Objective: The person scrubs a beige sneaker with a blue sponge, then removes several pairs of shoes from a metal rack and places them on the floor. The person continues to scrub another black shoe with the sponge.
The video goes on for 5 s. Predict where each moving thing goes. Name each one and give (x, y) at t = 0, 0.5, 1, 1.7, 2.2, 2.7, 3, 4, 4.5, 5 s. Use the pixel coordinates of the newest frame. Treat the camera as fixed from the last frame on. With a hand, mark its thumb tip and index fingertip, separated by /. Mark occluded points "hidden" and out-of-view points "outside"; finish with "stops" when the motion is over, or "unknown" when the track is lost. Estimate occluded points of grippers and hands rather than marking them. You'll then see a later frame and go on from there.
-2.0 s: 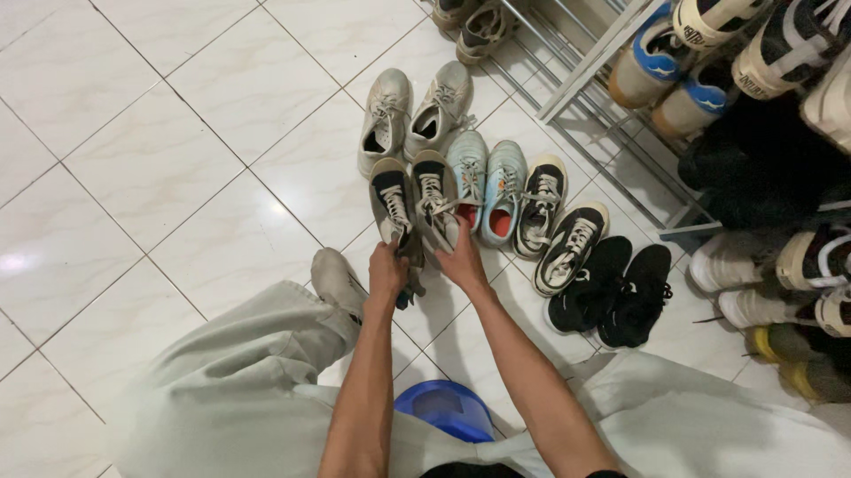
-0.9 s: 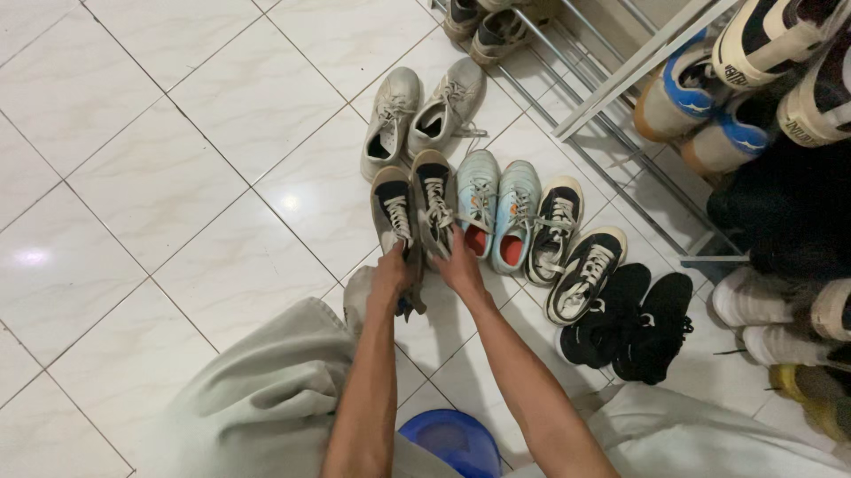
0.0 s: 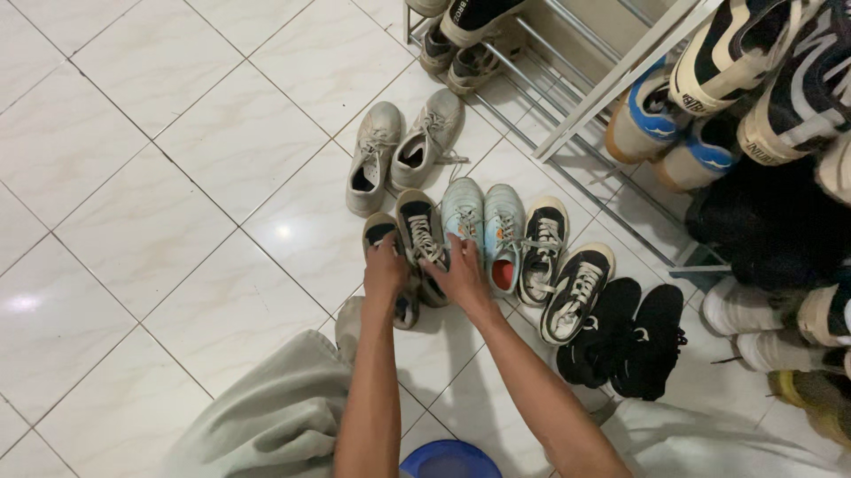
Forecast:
black slip-on shoe: hidden outside outside outside outside (434, 40) (438, 102) (454, 218) (457, 221) (461, 224)
black slip-on shoe: hidden outside outside outside outside (491, 32) (487, 87) (499, 216) (498, 222) (505, 225)
blue and grey sponge: (402, 305) (411, 196) (422, 80) (426, 56) (425, 65) (429, 131) (447, 173) hidden hidden hidden
left hand: (403, 258)/(392, 232) (443, 158)/(434, 134) (439, 29)/outside (444, 4)/outside (424, 20)/(411, 3) (419, 85)/(403, 71) (430, 141)/(413, 129) (458, 250)/(443, 239) (467, 246)/(455, 238) (474, 255)/(454, 235)
right hand: (423, 264)/(452, 230) (459, 157)/(497, 125) (458, 55)/(504, 19) (458, 31)/(477, 14) (486, 35)/(502, 18) (492, 82)/(503, 66) (495, 133)/(505, 122) (497, 253)/(507, 240) (492, 248)/(511, 235) (497, 249)/(516, 231)

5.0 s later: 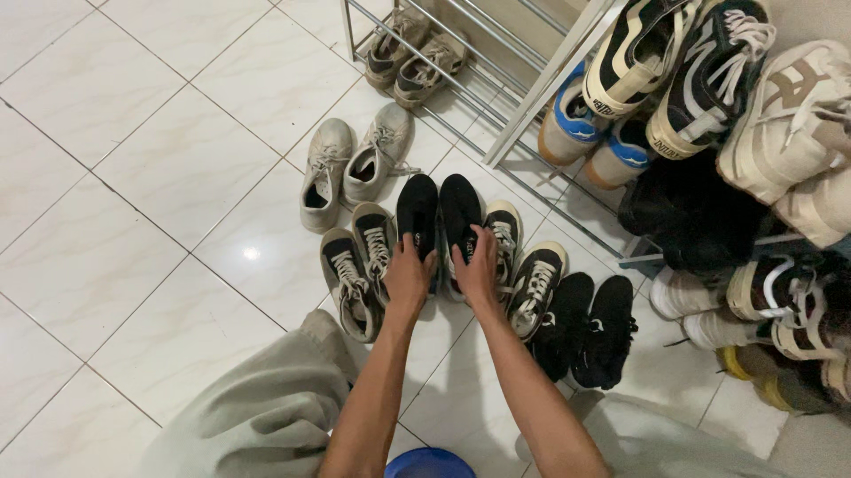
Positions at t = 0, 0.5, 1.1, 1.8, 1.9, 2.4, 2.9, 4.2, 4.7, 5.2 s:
beige sneaker: (395, 48) (395, 48) (395, 48) (395, 48) (395, 48) (395, 48) (395, 48) (382, 49) (377, 95) (367, 114)
beige sneaker: (428, 70) (428, 70) (428, 70) (428, 70) (428, 70) (428, 70) (428, 70) (417, 42) (413, 91) (404, 130)
blue and grey sponge: hidden hidden (389, 239) (401, 236) (401, 228) (391, 199) (378, 121) (381, 113) (384, 150) (378, 182)
left hand: (432, 254)/(412, 235) (422, 245)/(398, 226) (389, 240)/(378, 221) (401, 219)/(391, 224) (401, 217)/(403, 219) (382, 168)/(384, 190) (386, 119)/(378, 105) (382, 88)/(370, 72) (382, 124)/(367, 108) (376, 150)/(356, 137)
right hand: (456, 247)/(472, 228) (453, 251)/(476, 227) (418, 251)/(421, 240) (418, 226)/(416, 231) (414, 219)/(414, 221) (406, 186)/(418, 175) (411, 114)/(432, 93) (412, 85)/(432, 97) (412, 122)/(433, 127) (404, 149)/(428, 151)

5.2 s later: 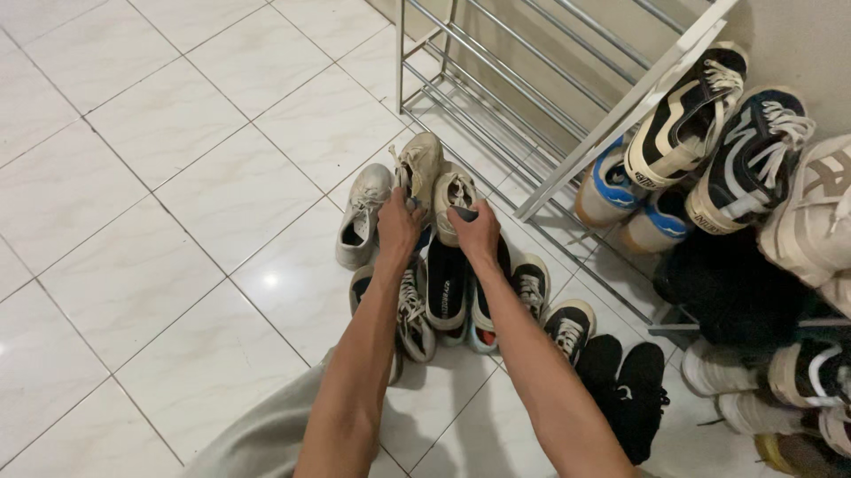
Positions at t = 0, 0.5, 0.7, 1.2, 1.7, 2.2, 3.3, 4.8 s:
beige sneaker: (416, 177) (374, 238) (366, 258) (370, 290) (372, 289) (383, 299) (406, 330) (406, 330)
beige sneaker: (455, 202) (418, 252) (410, 268) (413, 301) (413, 297) (425, 309) (450, 345) (450, 345)
blue and grey sponge: (420, 240) (391, 303) (382, 325) (379, 329) (375, 334) (371, 339) (610, 402) (677, 474)
left hand: (421, 211)/(404, 197) (385, 273)/(367, 260) (377, 293)/(357, 283) (384, 327)/(365, 317) (389, 335)/(361, 320) (383, 320)/(359, 316) (601, 396)/(588, 381) (640, 443)/(641, 429)
right hand: (448, 211)/(470, 214) (413, 265)/(436, 267) (404, 282)/(428, 285) (410, 320)/(431, 305) (403, 329)/(426, 301) (428, 331)/(455, 301) (614, 416)/(610, 396) (679, 458)/(689, 457)

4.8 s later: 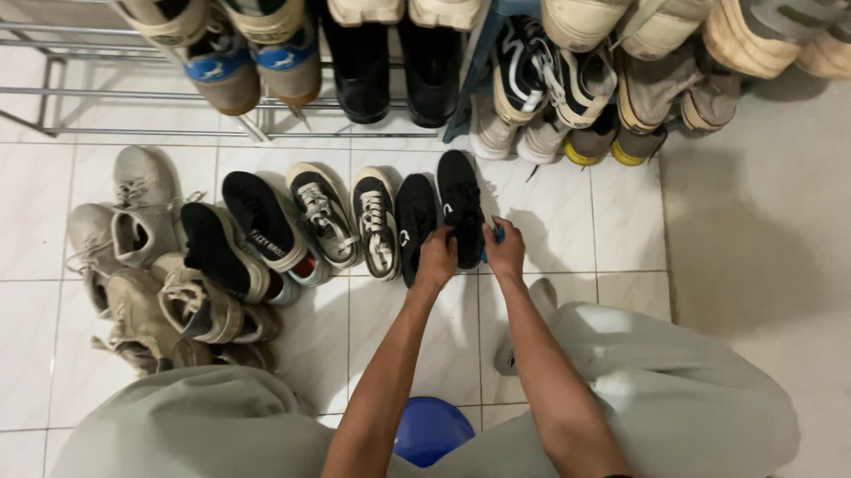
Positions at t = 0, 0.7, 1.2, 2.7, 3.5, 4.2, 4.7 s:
black lace-up sneaker: (460, 207) (462, 213) (458, 215) (394, 209) (423, 249) (426, 253) (420, 248)
blue and grey sponge: (493, 236) (487, 253) (497, 253) (434, 170) (455, 178) (458, 179) (456, 169)
left hand: (452, 238)/(450, 228) (466, 234)/(456, 225) (468, 229)/(442, 217) (397, 245)/(358, 201) (421, 293)/(401, 236) (432, 305)/(416, 235) (428, 305)/(408, 236)
right hand: (485, 225)/(496, 217) (480, 242)/(489, 227) (487, 249)/(495, 230) (433, 183)/(443, 129) (446, 199)/(460, 154) (445, 185)/(447, 161) (444, 172)/(443, 150)

